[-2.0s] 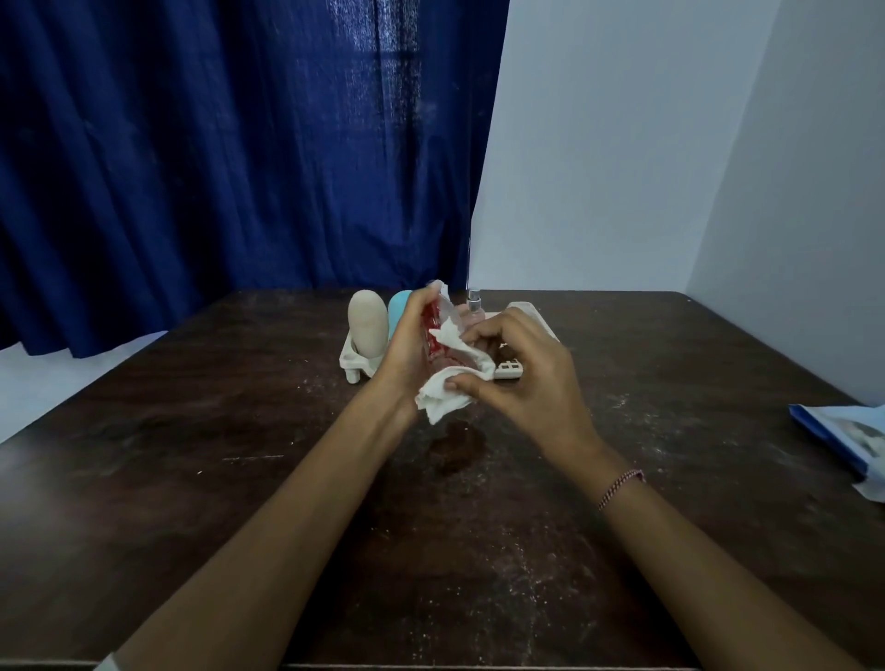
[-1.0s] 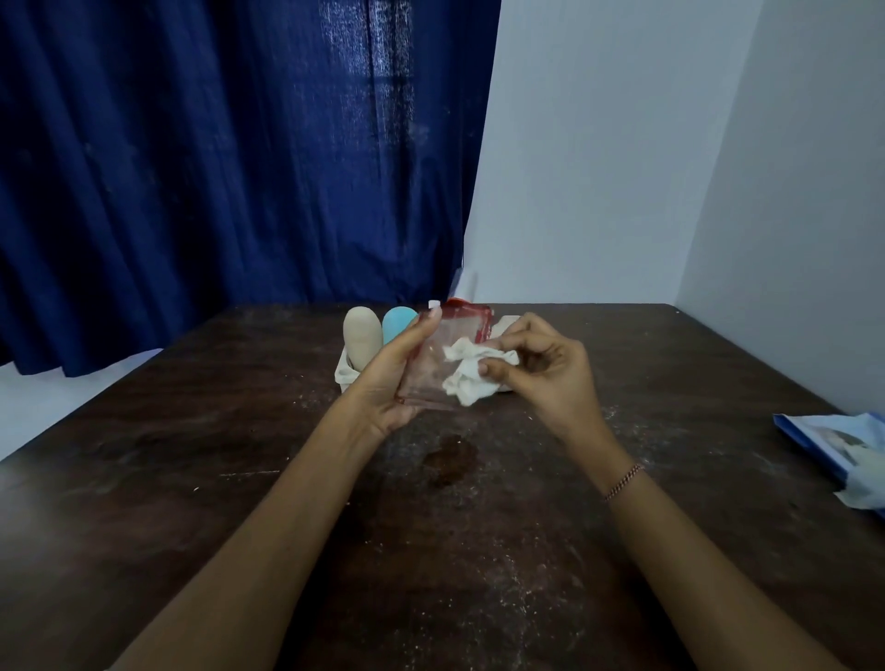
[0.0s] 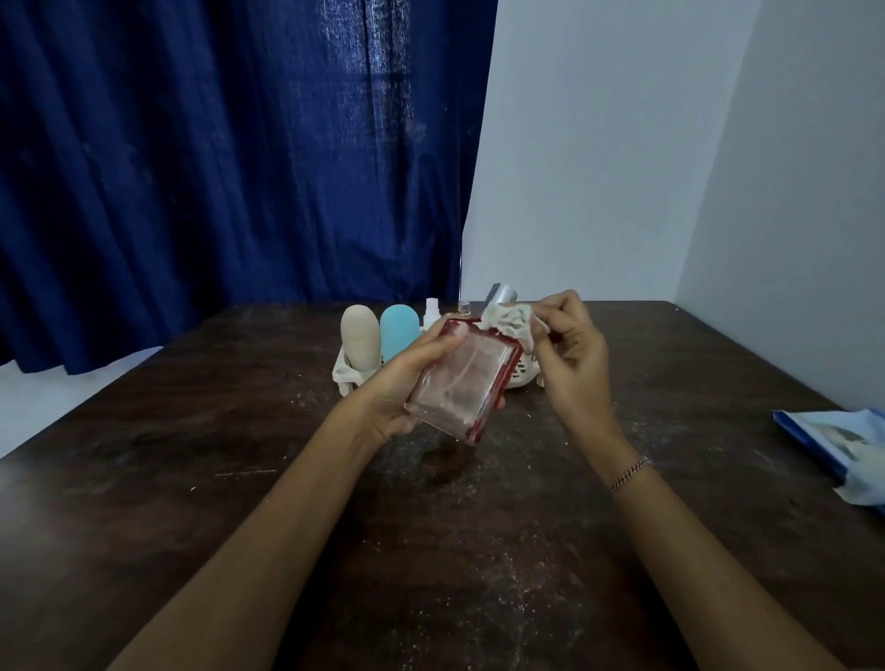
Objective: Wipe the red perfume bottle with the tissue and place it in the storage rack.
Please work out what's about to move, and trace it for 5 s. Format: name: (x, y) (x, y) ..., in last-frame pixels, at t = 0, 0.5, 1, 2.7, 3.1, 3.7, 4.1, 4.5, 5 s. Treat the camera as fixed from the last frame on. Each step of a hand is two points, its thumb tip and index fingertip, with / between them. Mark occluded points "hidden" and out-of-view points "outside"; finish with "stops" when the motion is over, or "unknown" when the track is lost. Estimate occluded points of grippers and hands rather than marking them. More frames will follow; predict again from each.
red glass perfume bottle: (465, 374) (446, 369) (449, 374) hidden (421, 321) (407, 314) (410, 319) (421, 320) (425, 329)
crumpled white tissue: (509, 324) (488, 325) (499, 340) (429, 367) (420, 370) (427, 357) (429, 374) (418, 370) (441, 354)
left hand: (469, 333)/(485, 328) (457, 311)/(472, 311) (471, 340)/(466, 323) unknown
right hand: (516, 311)/(505, 301) (490, 344)/(477, 312) (493, 350)/(490, 325) (438, 381)/(431, 349) (428, 385)/(417, 354) (452, 357)/(447, 343) (452, 367)/(433, 349) (438, 371)/(428, 347) (450, 366)/(440, 344)

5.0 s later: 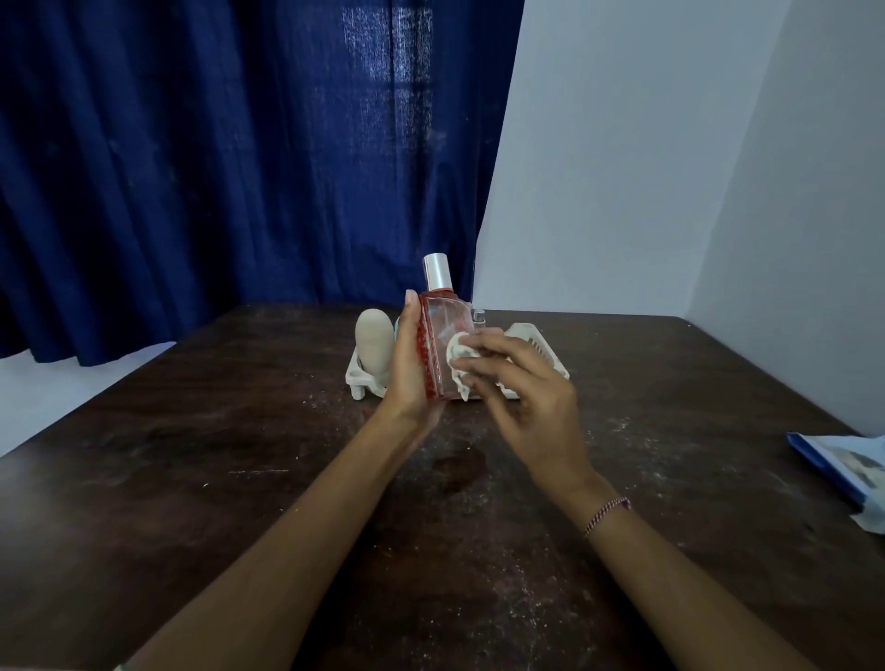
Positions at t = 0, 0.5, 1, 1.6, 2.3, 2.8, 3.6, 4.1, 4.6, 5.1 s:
red glass perfume bottle: (444, 336) (456, 343) (460, 350) (479, 373) (467, 373) (457, 357) (458, 366) (459, 361) (465, 364) (455, 355)
crumpled white tissue: (460, 361) (476, 356) (475, 349) (517, 341) (476, 349) (503, 334) (473, 344) (514, 335) (520, 338) (481, 350)
left hand: (419, 294)/(478, 317) (431, 297)/(487, 323) (440, 300)/(495, 327) (510, 339)/(522, 355) (493, 387)/(504, 355) (488, 366)/(500, 318) (490, 378)/(498, 347) (479, 380)/(495, 342) (498, 354)/(509, 336) (477, 312)/(493, 325)
right hand: (469, 373)/(460, 352) (486, 362)/(483, 323) (492, 369)/(473, 338) (519, 347)/(512, 317) (490, 356)/(481, 328) (511, 345)/(502, 321) (484, 365)/(474, 335) (516, 339)/(540, 288) (514, 338)/(525, 296) (489, 362)/(482, 339)

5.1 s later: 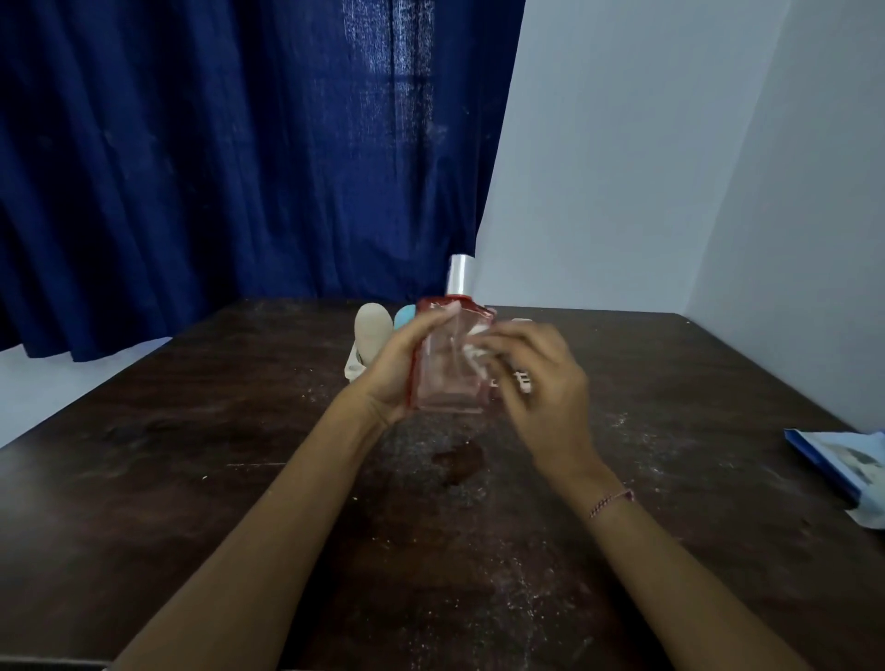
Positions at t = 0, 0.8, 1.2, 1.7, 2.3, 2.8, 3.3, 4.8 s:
red glass perfume bottle: (452, 350) (452, 323) (436, 332) (430, 324) (457, 359) (452, 361) (447, 370) (479, 376)
crumpled white tissue: (478, 344) (511, 342) (459, 350) (467, 334) (498, 339) (497, 331) (497, 335) (526, 340)
left hand: (474, 306)/(490, 320) (412, 280)/(450, 296) (406, 308)/(442, 323) (406, 284)/(435, 307) (450, 299)/(464, 317) (453, 300)/(470, 317) (454, 307)/(462, 324) (515, 391)/(487, 339)
right hand: (486, 357)/(479, 333) (502, 351)/(500, 327) (463, 365)/(453, 330) (483, 359)/(459, 338) (502, 339)/(494, 314) (501, 337)/(490, 314) (497, 342)/(487, 317) (540, 324)/(518, 338)

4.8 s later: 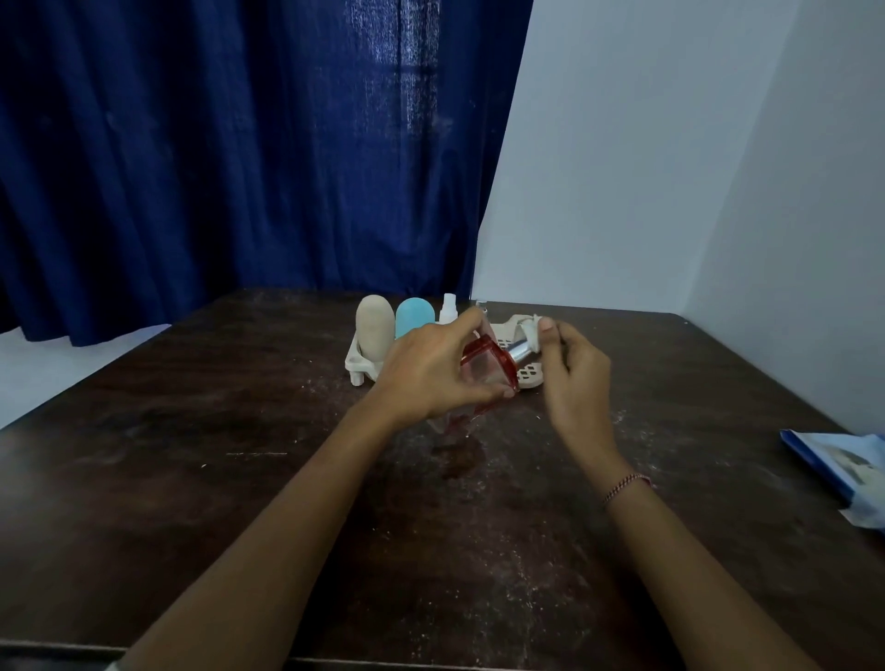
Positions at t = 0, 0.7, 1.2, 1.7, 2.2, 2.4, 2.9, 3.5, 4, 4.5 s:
red glass perfume bottle: (483, 368) (497, 372) (475, 342) (473, 339) (477, 337) (480, 341) (486, 350) (488, 360) (502, 361) (488, 357)
crumpled white tissue: (530, 333) (542, 338) (545, 325) (531, 332) (550, 327) (546, 319) (545, 320) (523, 321) (527, 303) (511, 313)
left hand: (517, 383)/(491, 331) (512, 408)/(506, 354) (483, 375)/(472, 291) (469, 372)/(466, 291) (476, 377)/(470, 292) (493, 375)/(472, 299) (508, 390)/(486, 315) (504, 397)/(481, 319) (523, 392)/(506, 335) (522, 335)/(523, 341)
right hand: (544, 318)/(522, 332) (534, 332)/(537, 319) (549, 319)/(541, 302) (531, 336)/(525, 306) (560, 315)/(536, 304) (555, 314)/(532, 290) (535, 329)/(538, 306) (542, 327)/(539, 297) (540, 325)/(534, 287) (522, 328)/(522, 302)

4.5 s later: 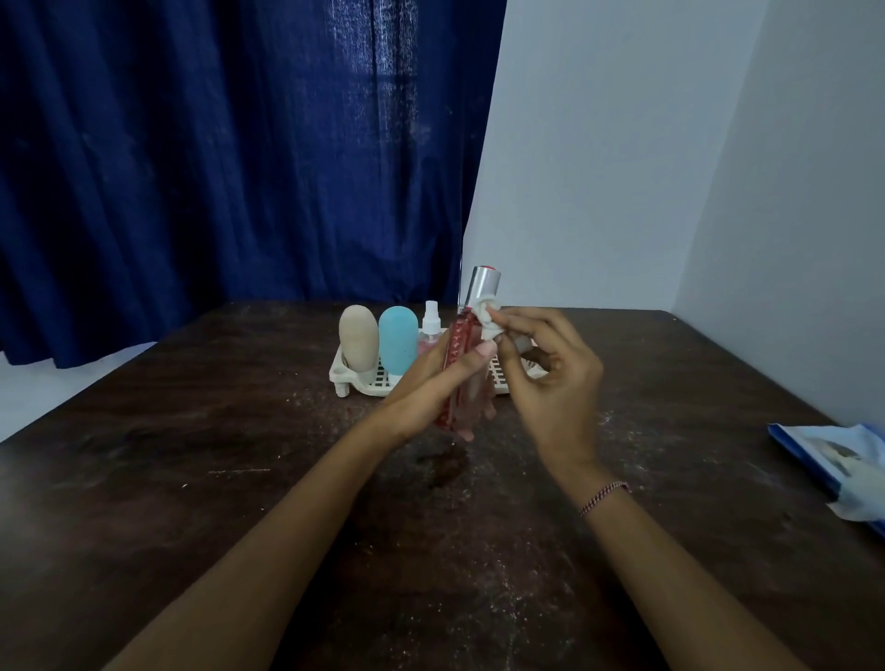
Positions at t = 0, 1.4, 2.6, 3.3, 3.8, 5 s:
red glass perfume bottle: (467, 364) (457, 360) (439, 325) (423, 319) (443, 347) (433, 332)
crumpled white tissue: (488, 318) (485, 339) (441, 338) (409, 360) (422, 340) (433, 352)
left hand: (498, 341)/(504, 346) (477, 366)/(486, 358) (406, 287)/(436, 303) (395, 280)/(467, 317) (435, 298)/(487, 325) (404, 285)/(453, 315)
right hand: (500, 333)/(499, 307) (507, 335)/(491, 328) (435, 372)/(452, 313) (427, 379)/(424, 338) (445, 354)/(446, 307) (470, 358)/(463, 333)

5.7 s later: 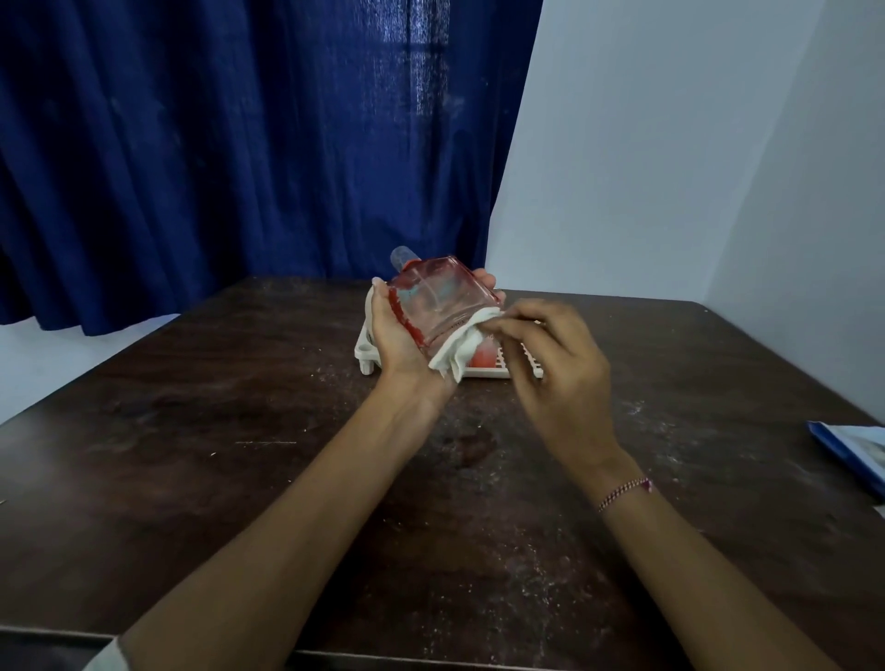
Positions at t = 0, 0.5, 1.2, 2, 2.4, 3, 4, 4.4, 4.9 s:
red glass perfume bottle: (441, 300) (451, 299) (495, 319) (544, 299) (547, 310) (536, 319) (533, 329) stops
crumpled white tissue: (462, 343) (452, 411) (509, 440) stops
left hand: (386, 267)/(464, 264) (397, 254)/(466, 276) (482, 272)/(511, 287) (523, 329)/(516, 306) (542, 345)/(532, 325) (550, 353)/(542, 337) (547, 362)/(545, 349) (541, 369)/(544, 360) (469, 383)/(461, 370)
right hand: (505, 331)/(502, 313) (466, 413)/(459, 402) (511, 341)/(506, 317) (542, 336)/(559, 301) (549, 347)/(563, 312) (534, 350)/(550, 316) (532, 343)/(536, 333) (551, 331)/(576, 307) (482, 387)/(480, 381)

